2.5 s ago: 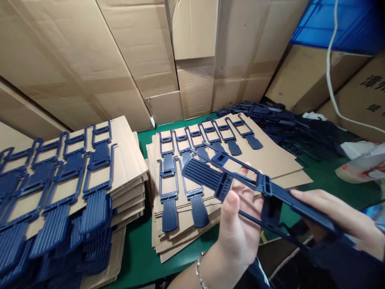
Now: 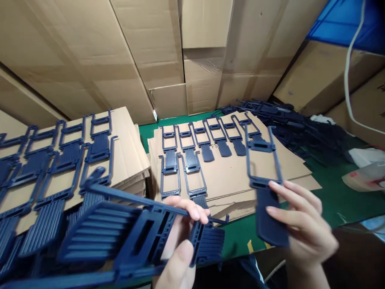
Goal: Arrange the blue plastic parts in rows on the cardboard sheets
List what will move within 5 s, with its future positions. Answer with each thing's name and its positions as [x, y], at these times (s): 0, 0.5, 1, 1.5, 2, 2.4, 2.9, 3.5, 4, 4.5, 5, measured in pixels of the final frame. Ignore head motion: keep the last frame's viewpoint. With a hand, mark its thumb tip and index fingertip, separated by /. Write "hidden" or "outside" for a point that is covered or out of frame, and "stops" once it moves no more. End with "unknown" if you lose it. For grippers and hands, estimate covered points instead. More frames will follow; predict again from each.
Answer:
blue plastic frame with ribbed paddle: [264, 197] [224, 187] [222, 190] [220, 187] [219, 185] [219, 186] [218, 182] stops
blue plastic frame with ribbed paddle: [168, 237] [173, 226] [178, 216] [174, 214] [179, 214] [186, 206] [196, 194] [229, 186] [250, 185] [241, 181] [243, 181]
blue plastic frame with ribbed paddle: [144, 239] [158, 219] [166, 209] [163, 208] [169, 207] [176, 198] [185, 187] [196, 204] [167, 203] [162, 205] [168, 206]
left hand: [184, 239]/[181, 204] [184, 220]/[181, 193] [183, 208]/[183, 188] [174, 209]/[180, 190] [140, 220]/[185, 188] [151, 196]/[188, 179] [184, 180]/[199, 176] [211, 198]/[206, 179] [165, 195]/[171, 178] [160, 197]/[167, 182] [168, 200]/[173, 184]

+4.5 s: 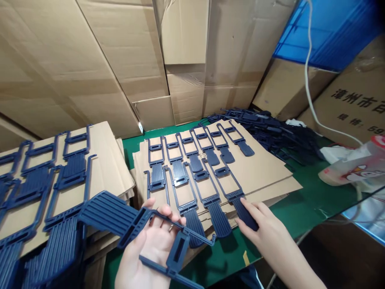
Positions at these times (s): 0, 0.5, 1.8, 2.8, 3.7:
blue plastic frame with ribbed paddle: [147, 233] [157, 231] [182, 234] [218, 245] [258, 177]
left hand: [145, 224]/[153, 204] [155, 225]/[160, 205] [177, 228]/[189, 211] [220, 215]/[239, 232] [221, 238]/[240, 233]
right hand: [241, 217]/[242, 199] [242, 215]/[243, 198] [234, 209]/[237, 194] [249, 216]/[238, 198] [266, 200]/[278, 174]

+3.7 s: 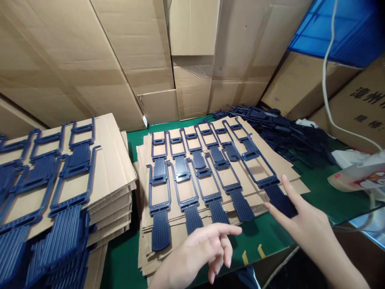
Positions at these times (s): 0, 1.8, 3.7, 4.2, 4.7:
blue plastic frame with ribbed paddle: [262, 177] [259, 186] [249, 181] stops
blue plastic frame with ribbed paddle: hidden hidden hidden [285, 189] [278, 184]
right hand: [270, 200]/[284, 175] [269, 215]/[272, 189] [291, 134]/[295, 139] [294, 207]/[295, 195] [283, 202]/[284, 189]

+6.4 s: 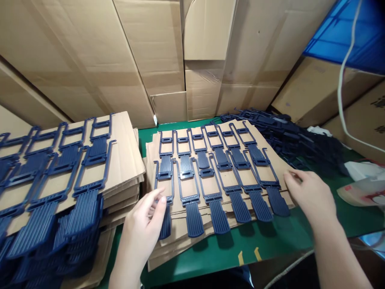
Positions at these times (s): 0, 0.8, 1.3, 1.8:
left hand: [164, 199]/[163, 190] [163, 225]/[163, 208] [171, 194]/[162, 181] [168, 198]/[156, 184]
right hand: [285, 174]/[287, 174] [287, 167]/[294, 179] [292, 173]/[294, 184] [294, 185]/[300, 195]

